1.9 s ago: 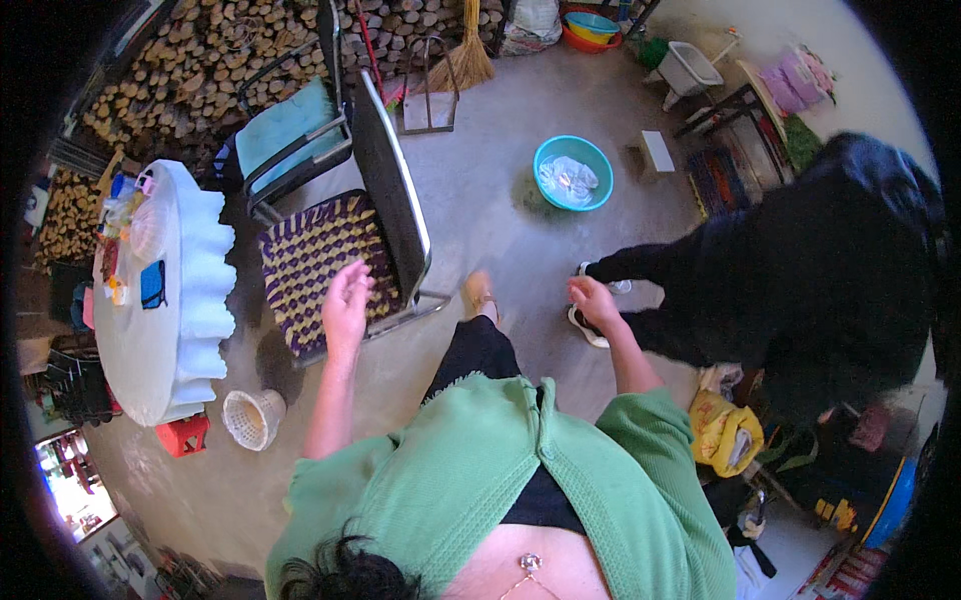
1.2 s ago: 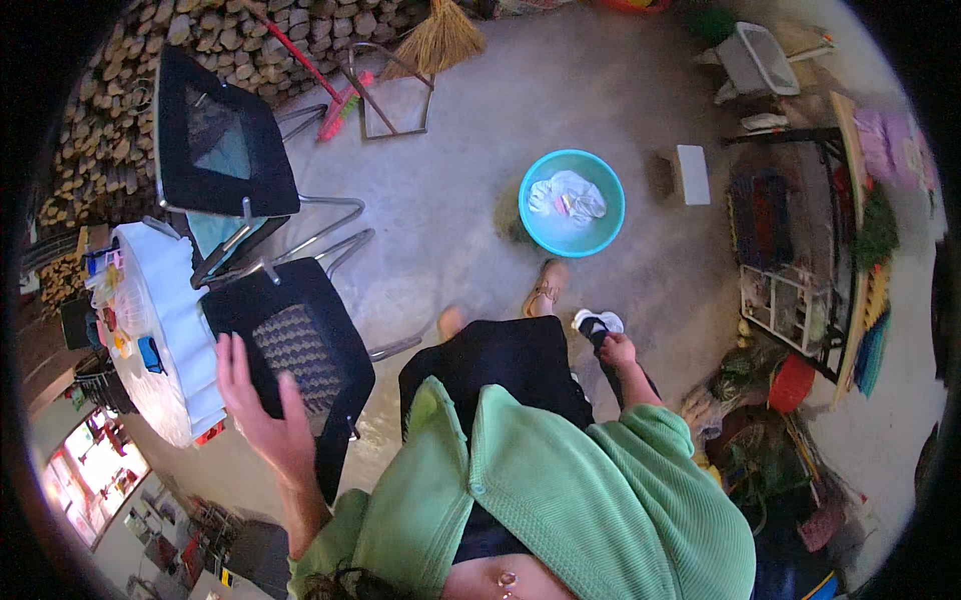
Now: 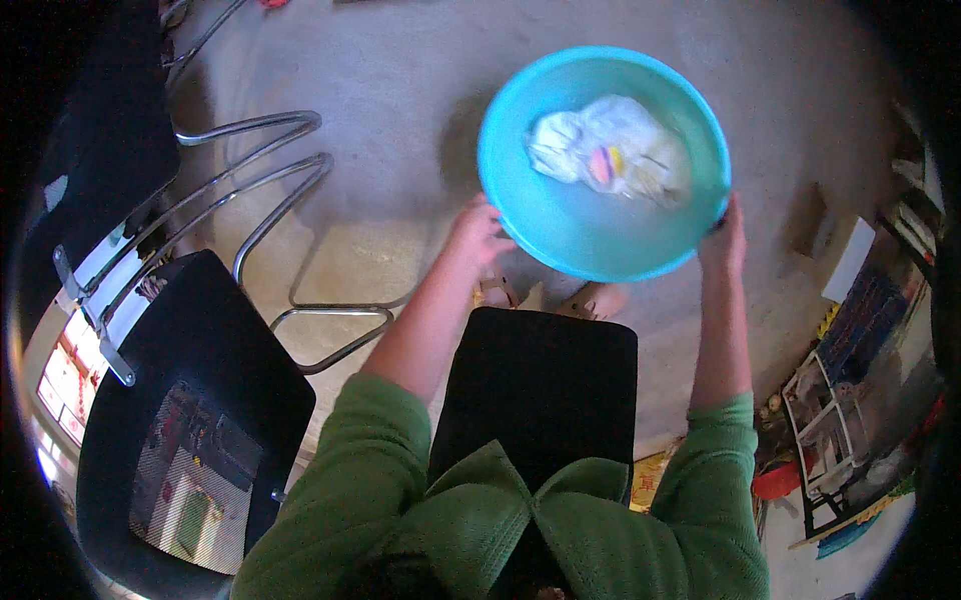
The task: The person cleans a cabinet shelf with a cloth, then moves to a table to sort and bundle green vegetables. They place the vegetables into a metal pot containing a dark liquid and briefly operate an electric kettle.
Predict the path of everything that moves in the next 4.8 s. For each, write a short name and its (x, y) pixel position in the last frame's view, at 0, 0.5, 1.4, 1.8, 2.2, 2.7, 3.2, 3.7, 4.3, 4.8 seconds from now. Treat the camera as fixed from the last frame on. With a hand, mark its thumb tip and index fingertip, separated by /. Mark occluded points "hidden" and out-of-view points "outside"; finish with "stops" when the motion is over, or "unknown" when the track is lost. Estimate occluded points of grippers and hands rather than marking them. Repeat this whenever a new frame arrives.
turquoise plastic basin: (604, 165) (448, 102) (436, 94) (436, 94) (436, 94) (436, 94) (436, 94) (436, 94) hidden hidden
small white-topped stool: (844, 256) (844, 256) (844, 256) (838, 248) (775, 127) outside outside outside outside hidden
left hand: (506, 205)/(502, 191) (344, 130)/(350, 125) (686, 408)/(704, 372) (692, 361)/(700, 335) (693, 346)/(695, 325) (674, 337)/(674, 314) (633, 382)/(644, 356) (888, 515)/(900, 478) unknown
right hand: (736, 198)/(715, 187) (577, 111)/(560, 114) (784, 310)/(828, 306) (815, 263)/(851, 261) (757, 167)/(807, 143) (534, 20)/outside (751, 428)/(767, 419) (785, 491)/(789, 480) (798, 507)/(796, 498) (869, 511)/(871, 502)

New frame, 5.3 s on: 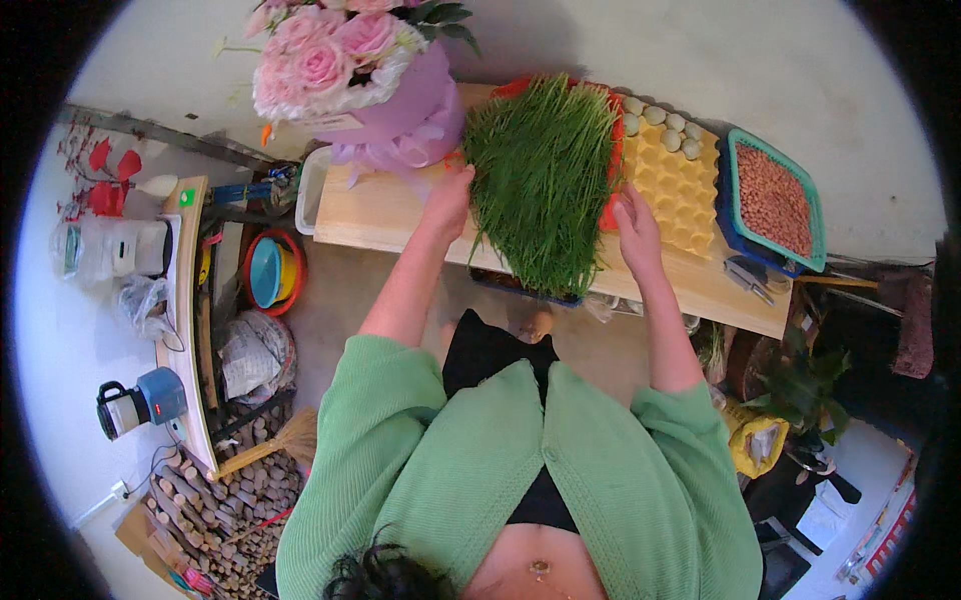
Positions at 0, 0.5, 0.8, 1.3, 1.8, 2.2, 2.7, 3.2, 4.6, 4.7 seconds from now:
large bunch of green chives: (544, 180) (540, 175) (540, 170) (530, 163) (533, 171) (520, 169) (500, 156) (538, 166) (588, 178) (582, 179)
left hand: (471, 168)/(472, 162) (479, 157)/(471, 153) (491, 149)/(490, 153) (511, 143)/(511, 149) (517, 156)/(503, 150) (505, 152)/(496, 146) (486, 144)/(486, 141) (537, 151)/(514, 142) (597, 182)/(541, 139) (587, 178)/(541, 139)
right hand: (616, 204)/(627, 185) (583, 167)/(616, 158) (575, 144)/(615, 151) (510, 168)/(560, 140) (578, 167)/(600, 156) (557, 145)/(584, 157) (510, 149)/(542, 145) (568, 166)/(562, 170) (618, 184)/(602, 187) (619, 184)/(602, 188)

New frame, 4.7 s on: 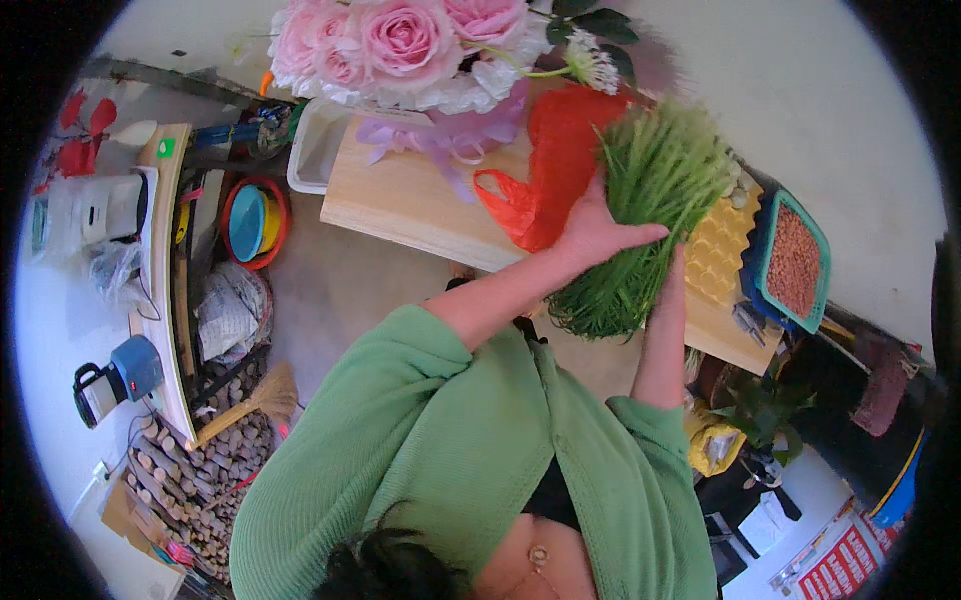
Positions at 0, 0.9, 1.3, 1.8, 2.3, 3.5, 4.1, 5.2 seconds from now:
large bunch of green chives: (643, 217) (681, 240) (724, 246) (650, 224) (623, 212) (606, 207) stops
left hand: (659, 232)/(611, 162) (699, 180)/(691, 183) (720, 213)/(711, 193) (620, 254)/(616, 214) (621, 213)/(611, 189) (593, 192)/(571, 174) (576, 181)/(572, 169) (583, 189)/(581, 176)
right hand: (670, 223)/(648, 216) (705, 192)/(676, 188) (718, 222)/(705, 211) (614, 262)/(633, 236) (620, 220)/(619, 209) (594, 219)/(612, 196) (605, 223)/(626, 192) (601, 227)/(598, 194)

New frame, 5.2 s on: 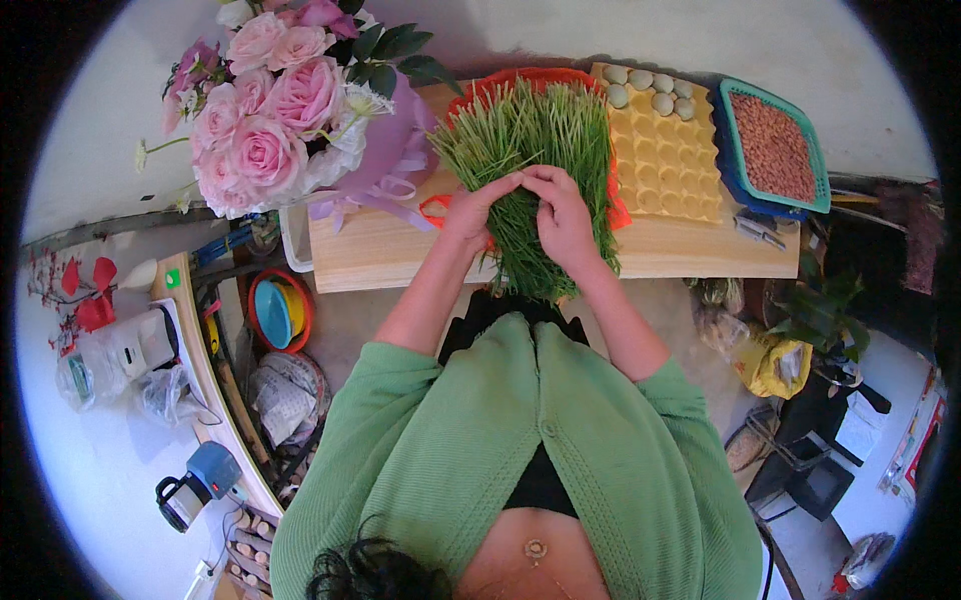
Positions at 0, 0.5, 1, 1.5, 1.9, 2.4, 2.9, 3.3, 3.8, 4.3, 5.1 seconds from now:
large bunch of green chives: (532, 180) (533, 187) (537, 188) (559, 188) (568, 194) (589, 209) (589, 209) (589, 209) (539, 195) (519, 185) (524, 179)
small bunch of green chives: hidden hidden (483, 165) (507, 179) (631, 246) (694, 224) (746, 221) (705, 201) (695, 215) stops
left hand: (514, 175)/(512, 163) (520, 184)/(516, 164) (521, 179)/(519, 166) (521, 182)/(520, 171) (597, 27)/(606, 48) (673, 142)/(672, 145) (666, 199)/(657, 202) (501, 191)/(506, 179) (485, 188)/(486, 177) (509, 167)/(513, 179) (514, 158)/(527, 167)
right hand: (547, 202)/(527, 174) (540, 183)/(527, 156) (557, 198)/(537, 153) (549, 191)/(534, 165) (614, 152)/(609, 129) (635, 222)/(688, 134) (719, 223)/(736, 191) (690, 209)/(717, 171) (598, 188)/(614, 167) (550, 177)/(587, 164) (561, 156)/(574, 154)

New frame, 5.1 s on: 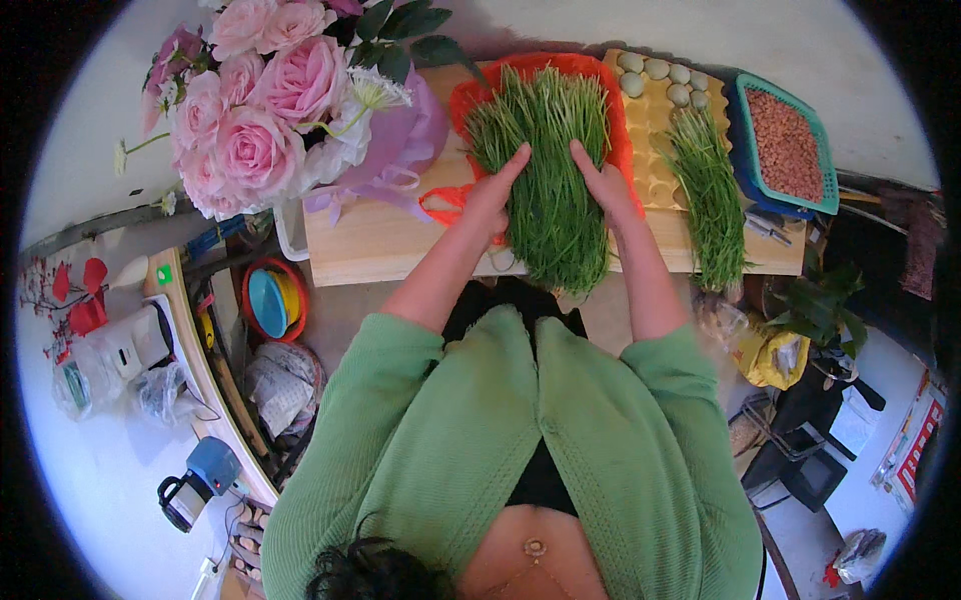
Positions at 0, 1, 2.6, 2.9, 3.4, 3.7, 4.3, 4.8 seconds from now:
large bunch of green chives: (548, 177) (550, 176) (621, 189) (619, 189) (632, 179) (636, 216) (545, 188) (546, 186)
left hand: (524, 146)/(535, 155) (569, 171)/(549, 150) (642, 205)/(607, 141) (613, 119)/(614, 121) (657, 145)/(629, 112) (658, 189)/(637, 160) (523, 160)/(514, 158) (517, 161)/(506, 164)
right hand: (573, 145)/(584, 142) (588, 175)/(592, 160) (662, 189)/(659, 152) (673, 157)/(648, 142) (665, 145)/(664, 131) (668, 186)/(675, 170) (562, 185)/(597, 149) (681, 209)/(736, 162)

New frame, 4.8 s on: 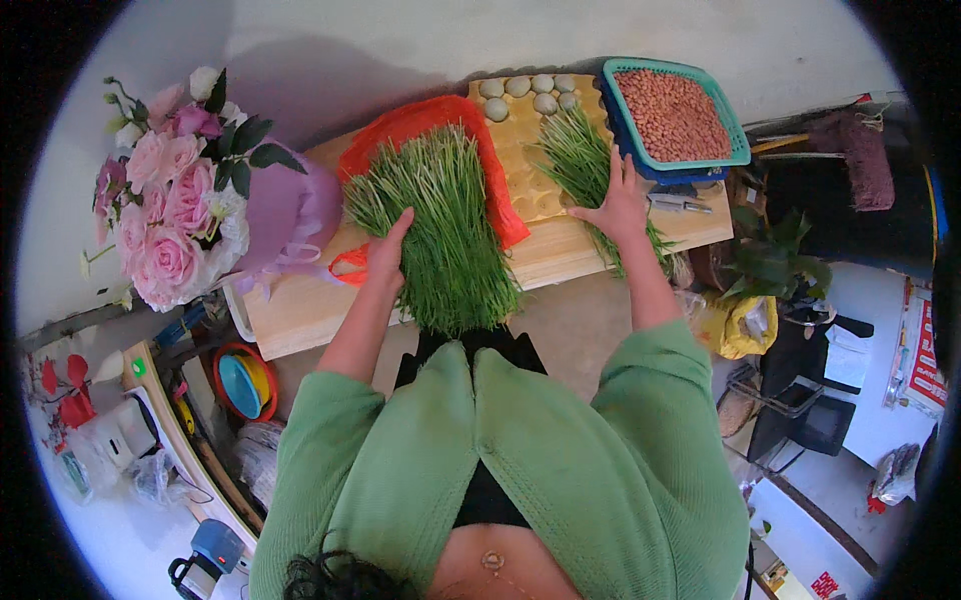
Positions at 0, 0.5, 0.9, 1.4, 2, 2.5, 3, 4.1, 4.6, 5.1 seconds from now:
large bunch of green chives: (438, 228) (438, 230) (439, 229) (438, 230) (428, 216) (454, 273) stops
small bunch of green chives: (598, 180) (600, 185) (608, 189) (477, 197) hidden hidden hidden hidden hidden hidden
left hand: (409, 212)/(405, 217) (407, 213)/(401, 213) (407, 212)/(411, 212) (413, 211)/(410, 209) (408, 206)/(412, 205) (379, 199)/(376, 197) (626, 356)/(620, 353) (735, 376)/(732, 367) (716, 398)/(713, 395) (721, 390)/(718, 388)
right hand: (578, 212)/(620, 149) (584, 201)/(614, 152) (608, 188)/(619, 146) (556, 175)/(560, 137) (434, 267)/(462, 215) (556, 393)/(570, 374) (580, 500)/(577, 501) (702, 428)/(698, 427) (744, 363)/(738, 361) (744, 365)/(742, 366)

